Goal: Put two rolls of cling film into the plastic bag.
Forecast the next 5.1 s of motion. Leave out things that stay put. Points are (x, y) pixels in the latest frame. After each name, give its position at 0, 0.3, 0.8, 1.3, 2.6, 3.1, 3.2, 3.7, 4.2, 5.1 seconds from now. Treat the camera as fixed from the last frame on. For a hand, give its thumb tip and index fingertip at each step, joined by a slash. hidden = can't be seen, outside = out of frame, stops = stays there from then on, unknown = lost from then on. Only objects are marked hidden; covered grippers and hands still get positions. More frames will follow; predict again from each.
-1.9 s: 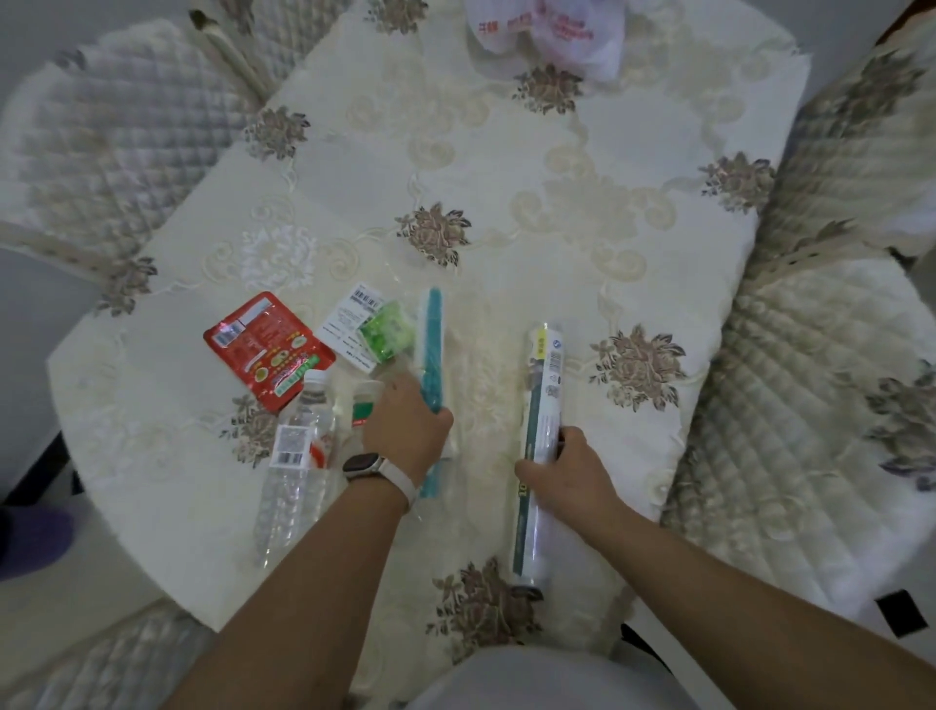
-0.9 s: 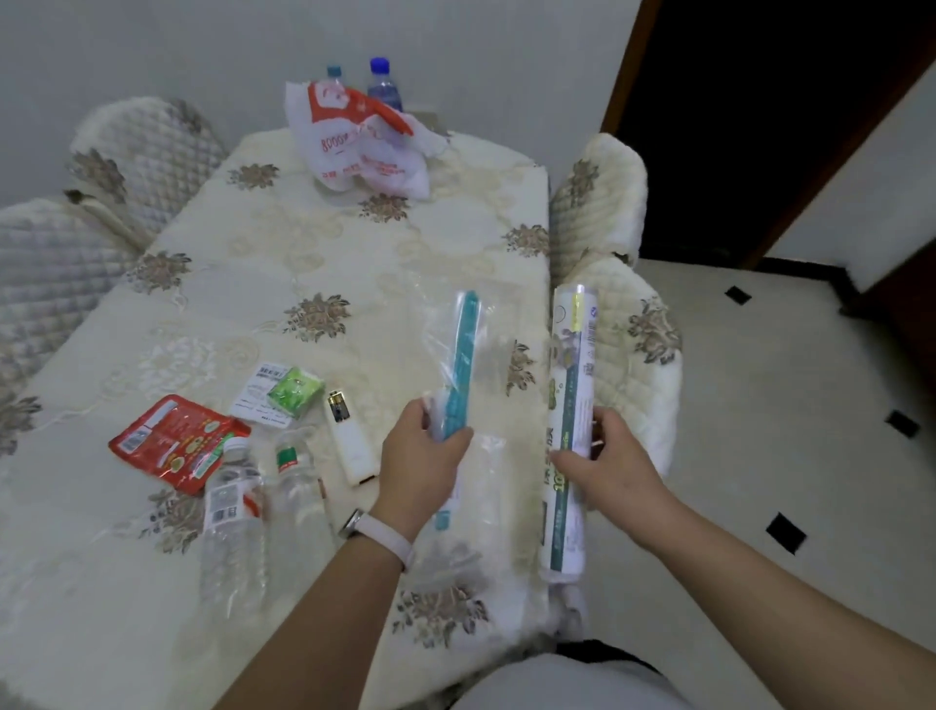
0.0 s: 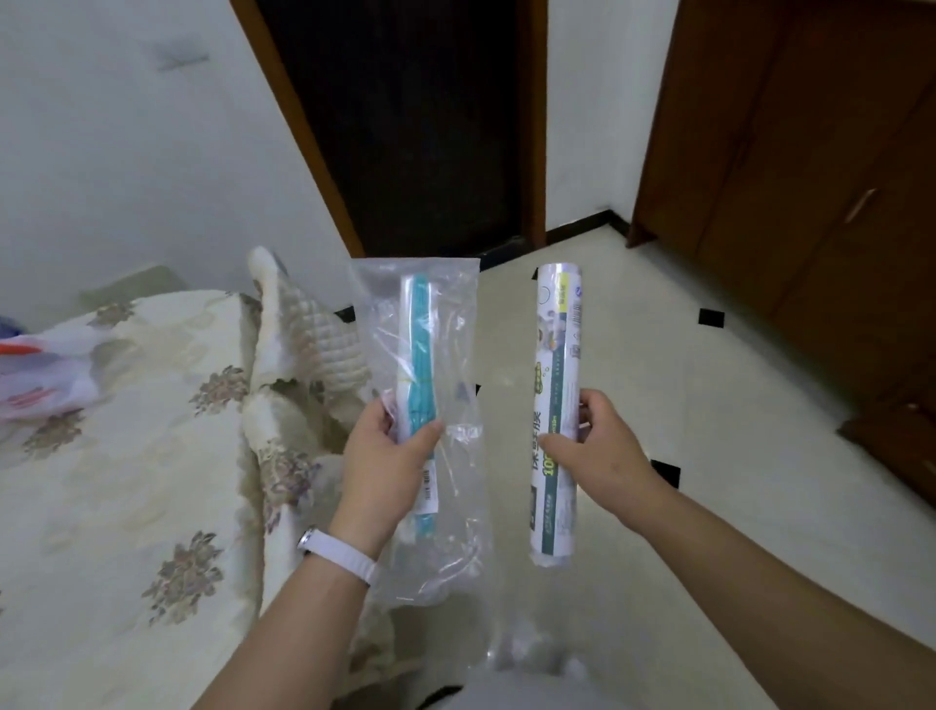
cling film roll with teal cutter in clear wrapper: (418, 398) (457, 344) (397, 225) (389, 179) (236, 144) (155, 195) (135, 199) (50, 220) outside outside
cling film roll with white and green label: (556, 413) (589, 360) (497, 206) (471, 160) (299, 120) (205, 161) (184, 165) (98, 192) (3, 238) outside
left hand: (439, 417)/(421, 401) (475, 349)/(460, 338) (405, 220)/(395, 219) (397, 170)/(388, 172) (242, 130)/(235, 133) (160, 172)/(151, 176) (143, 176)/(134, 179) (64, 192)/(57, 193) outside outside
right hand: (538, 433)/(557, 398) (573, 382)/(587, 354) (482, 220)/(493, 199) (460, 165)/(469, 149) (297, 125)/(291, 110) (207, 161)/(198, 151) (187, 165)/(177, 157) (107, 187)/(90, 183) (19, 231)/outside outside

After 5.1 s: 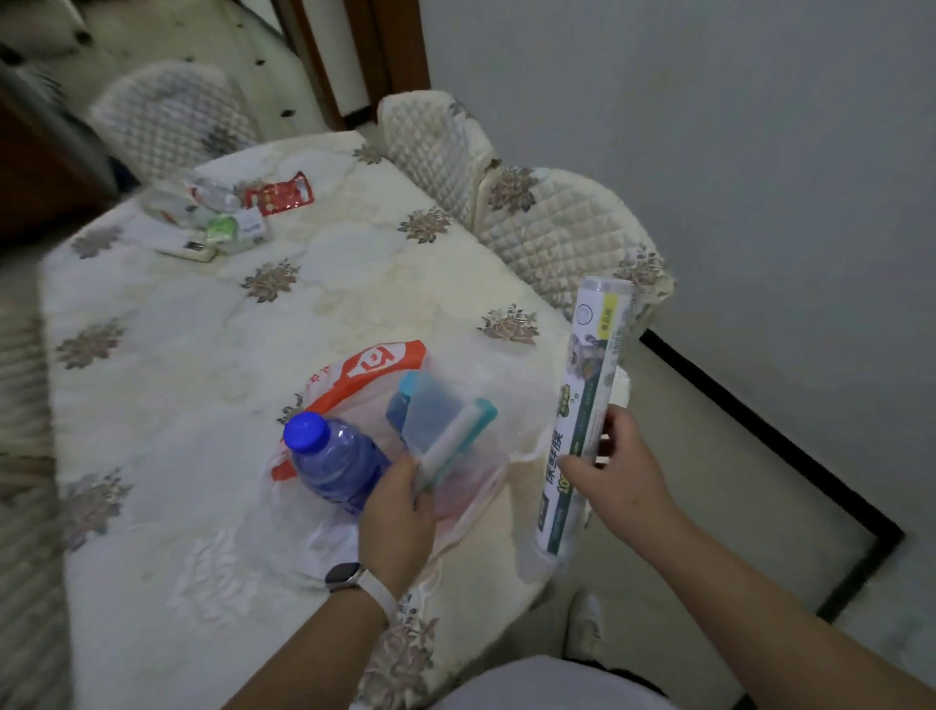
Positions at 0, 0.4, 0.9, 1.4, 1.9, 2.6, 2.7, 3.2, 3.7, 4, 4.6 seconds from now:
cling film roll with teal cutter in clear wrapper: (434, 460) (419, 500) (429, 502) (439, 512) stops
cling film roll with white and green label: (581, 419) (539, 405) (535, 407) (435, 293) (330, 295) (371, 397) (376, 406) (369, 410) (395, 413) stops
white plastic shopping bag with red print: (383, 461) (383, 461) (383, 461) (374, 484) (366, 469) (366, 437) (367, 436) (372, 430) (379, 457) (380, 465) (381, 468)
left hand: (422, 488)/(428, 478) (391, 547)/(396, 522) (396, 549)/(383, 523) (273, 473)/(256, 448) (239, 407)/(246, 415) (222, 380)/(226, 381) (216, 374)/(224, 375) (265, 364)/(269, 361) (256, 420)/(257, 423) (260, 436)/(262, 440) (255, 431)/(259, 432)
right hand: (559, 458)/(578, 417) (538, 448)/(543, 403) (526, 458)/(530, 409) (392, 389)/(407, 341) (326, 368)/(310, 312) (399, 395)/(356, 374) (395, 404)/(367, 392) (362, 410)/(379, 389) (460, 388)/(449, 347) (458, 414)/(471, 400) (477, 403)/(477, 400)

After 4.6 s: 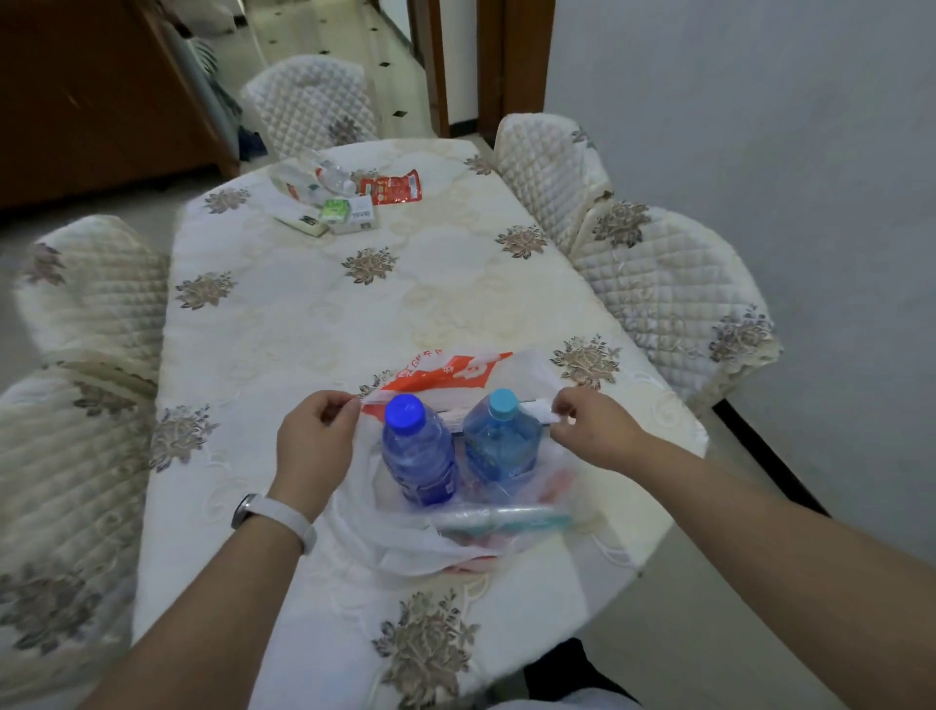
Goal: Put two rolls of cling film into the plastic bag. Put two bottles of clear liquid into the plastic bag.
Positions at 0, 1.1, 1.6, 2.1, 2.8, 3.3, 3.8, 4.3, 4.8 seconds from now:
cling film roll with white and green label: (471, 417) (435, 398) (401, 400) (442, 425) stops
white plastic shopping bag with red print: (453, 466) (445, 469) (441, 473) (444, 473) (446, 466) (451, 449) (454, 416) stops
left hand: (353, 402)/(356, 404) (362, 357)/(367, 355) (349, 341)/(355, 340) (334, 343)/(339, 341) (324, 342)/(329, 340) (313, 350)/(317, 353) (321, 445)/(296, 407) (383, 621)/(356, 562) outside
right hand: (557, 425)/(558, 421) (481, 373)/(493, 374) (412, 354)/(415, 374) (448, 375)/(461, 411) (527, 313)/(517, 299) (596, 312)/(594, 317) (594, 403)/(602, 361) (564, 538)/(560, 509) (364, 700)/(361, 627)

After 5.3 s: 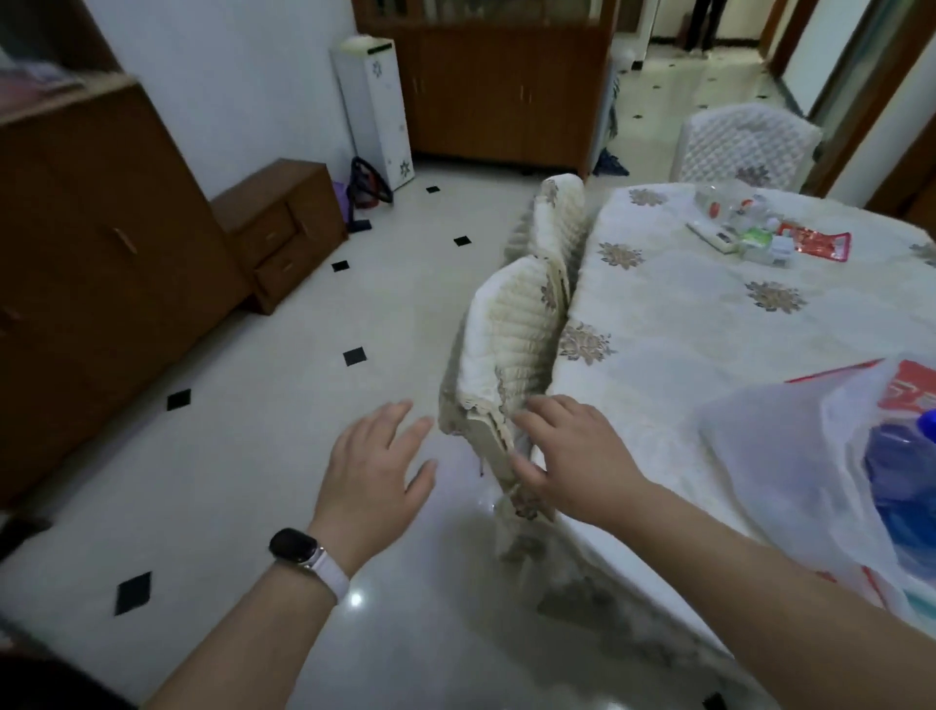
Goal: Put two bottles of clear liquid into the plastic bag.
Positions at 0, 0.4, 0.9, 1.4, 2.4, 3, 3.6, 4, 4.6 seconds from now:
left hand: (427, 463)/(421, 427) (307, 383)/(309, 359) (273, 255)/(273, 244) (333, 182)/(335, 175) (502, 113)/(511, 112) (592, 101)/(603, 100) (648, 113)/(663, 112) (689, 118)/(706, 124) (748, 167)/(769, 173)
right hand: (514, 454)/(522, 427) (380, 370)/(394, 352) (323, 253)/(333, 246) (373, 193)/(383, 188) (523, 125)/(538, 128) (604, 119)/(618, 124) (637, 121)/(648, 133) (676, 139)/(690, 153) (718, 171)/(723, 189)

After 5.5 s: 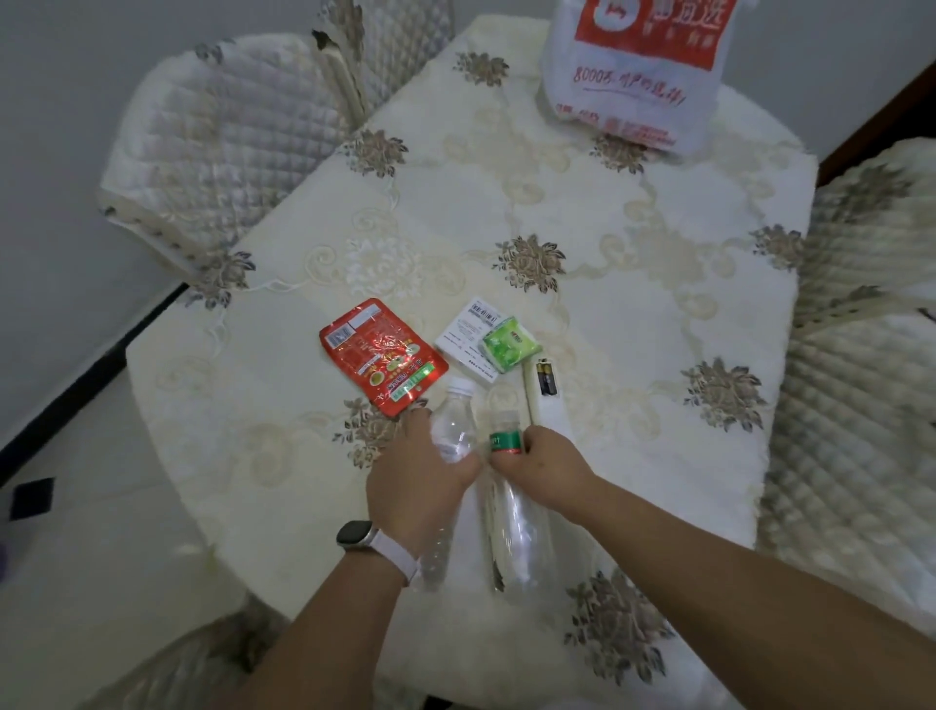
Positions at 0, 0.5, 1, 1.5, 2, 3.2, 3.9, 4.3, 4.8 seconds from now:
clear bottle with red and white label: (443, 476) (652, 501) outside outside outside outside outside outside outside
clear bottle with green neck label: (512, 498) (739, 524) outside outside outside outside outside outside outside
left hand: (481, 448)/(442, 417) (692, 526)/(683, 480) outside outside outside outside outside outside outside
right hand: (493, 456)/(514, 463) (759, 507)/(774, 484) outside outside outside outside outside outside outside

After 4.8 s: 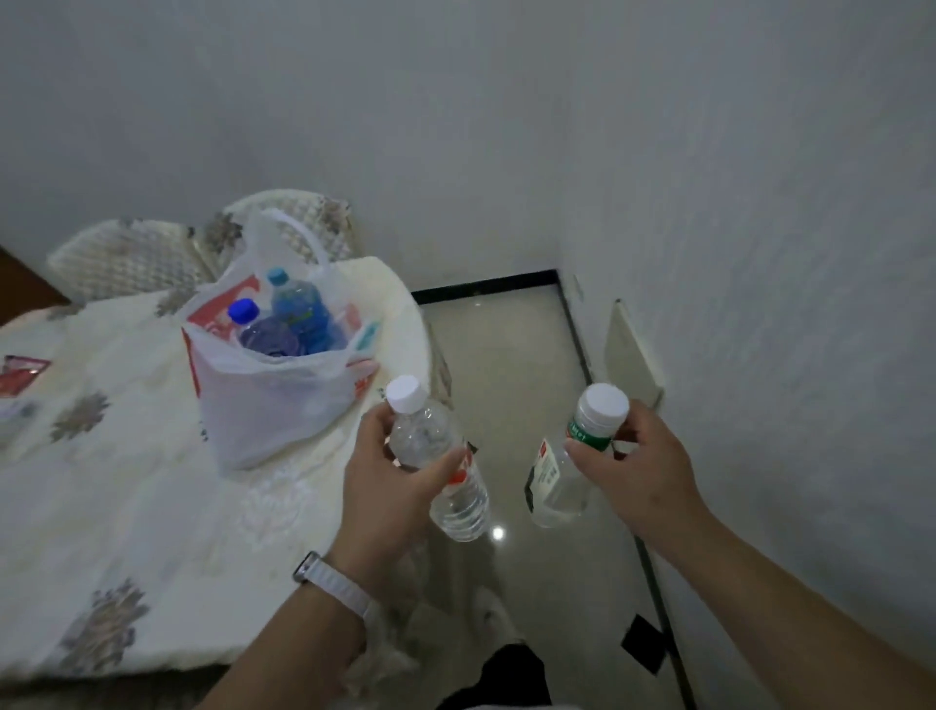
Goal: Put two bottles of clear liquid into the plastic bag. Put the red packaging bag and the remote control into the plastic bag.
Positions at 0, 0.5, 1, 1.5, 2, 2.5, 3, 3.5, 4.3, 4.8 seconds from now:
clear bottle with red and white label: (437, 458) (296, 273) (209, 201) (189, 244) (198, 300) (195, 341) (202, 357) (200, 357) (200, 357) hidden
clear bottle with green neck label: (572, 458) (409, 273) (301, 163) (259, 204) (247, 265) (226, 306) (233, 315) (234, 317) (234, 317) hidden
left hand: (463, 452)/(415, 400) (312, 257)/(262, 234) (225, 178)/(165, 158) (205, 212)/(143, 203) (215, 279)/(169, 267) (208, 312)/(161, 316) (219, 331)/(172, 334) (218, 293)/(180, 297) (308, 482)/(256, 502) outside
right hand: (565, 446)/(590, 410) (400, 264)/(409, 233) (295, 160)/(294, 137) (246, 200)/(244, 184) (236, 264)/(230, 249) (215, 308)/(203, 295) (221, 312)/(209, 306) (222, 249)/(201, 253) (279, 436)/(248, 450) outside

